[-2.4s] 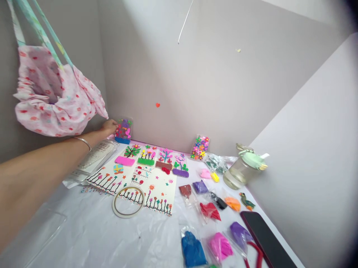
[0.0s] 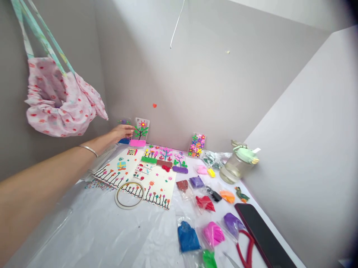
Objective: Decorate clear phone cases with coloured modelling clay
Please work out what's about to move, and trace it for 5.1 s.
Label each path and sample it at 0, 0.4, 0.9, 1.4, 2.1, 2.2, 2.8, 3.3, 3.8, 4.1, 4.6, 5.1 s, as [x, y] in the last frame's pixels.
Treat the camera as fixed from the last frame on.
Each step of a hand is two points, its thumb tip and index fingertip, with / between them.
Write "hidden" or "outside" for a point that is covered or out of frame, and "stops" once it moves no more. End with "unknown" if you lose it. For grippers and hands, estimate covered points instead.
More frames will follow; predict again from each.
plain clear phone case: [48, 238] [48, 238] [48, 238] [48, 238] outside outside outside outside outside outside outside outside
left hand: [135, 127]/[136, 127] [135, 129]/[136, 129] [137, 130]/[136, 129] [144, 139]/[146, 140] outside/[101, 260] outside outside [108, 250]/[113, 242] outside/[122, 254] [100, 265]/[115, 264] outside outside

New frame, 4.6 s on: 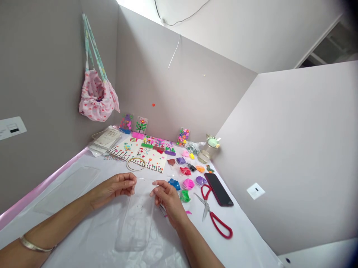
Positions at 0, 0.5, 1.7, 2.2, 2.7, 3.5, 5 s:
decorated phone case with purple clay base: [170, 150] [170, 150] [170, 150] [170, 150] [170, 150] [169, 146] [129, 180]
left hand: [137, 182]/[134, 185] [137, 181]/[133, 186] [138, 181]/[136, 188] [138, 181]/[137, 189] [138, 182]/[137, 183] [134, 178]/[136, 179] [118, 157]/[134, 160]
right hand: [153, 187]/[153, 185] [154, 186]/[153, 184] [154, 186]/[153, 185] [153, 187]/[151, 187] [168, 172]/[166, 169] [165, 155]/[166, 151] [137, 185]/[136, 178]

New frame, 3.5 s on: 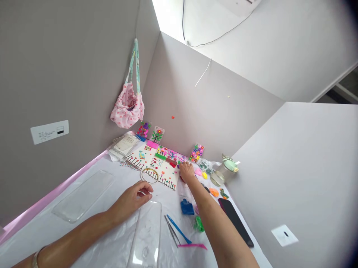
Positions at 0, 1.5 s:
decorated phone case with purple clay base: [182, 160] [144, 194]
left hand: [151, 194]/[152, 194] [139, 167]/[152, 173]
right hand: [177, 170]/[179, 165] [155, 203]/[154, 195]

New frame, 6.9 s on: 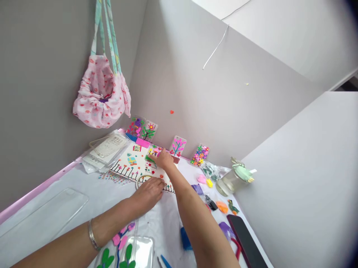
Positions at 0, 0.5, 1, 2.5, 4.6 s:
decorated phone case with green clay base: [153, 155] [152, 154] hidden [150, 177] [157, 140]
left hand: [166, 194]/[168, 187] [168, 192]/[168, 186] [153, 163]/[155, 161] [154, 162]/[157, 162] [147, 156]/[151, 156]

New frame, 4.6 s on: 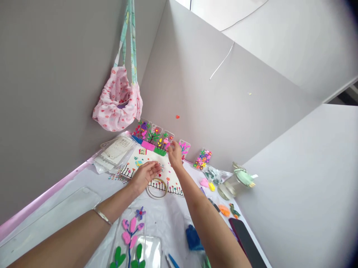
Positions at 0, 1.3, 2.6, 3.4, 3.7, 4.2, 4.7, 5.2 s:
decorated phone case with purple clay base: [129, 242] [129, 242] [145, 254] [154, 263] [152, 263] [151, 255] [168, 231] [166, 230]
decorated phone case with green clay base: [163, 144] [170, 148] stops
left hand: [154, 159]/[157, 159] [167, 176]/[165, 180] [155, 232]/[152, 210] [167, 256]/[161, 245] [166, 261]/[160, 245] [166, 251]/[158, 233] [158, 246]/[150, 238] [152, 241]/[151, 239]

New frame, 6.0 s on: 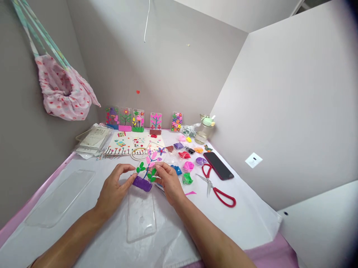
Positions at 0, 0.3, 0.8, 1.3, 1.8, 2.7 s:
decorated phone case with purple clay base: [148, 170] [147, 170] [145, 172] [140, 177] stops
right hand: [155, 164]/[152, 168] [155, 164]/[152, 168] [149, 172]/[148, 170] [145, 176]/[144, 176] [144, 176]/[145, 178] [146, 174]/[146, 176]

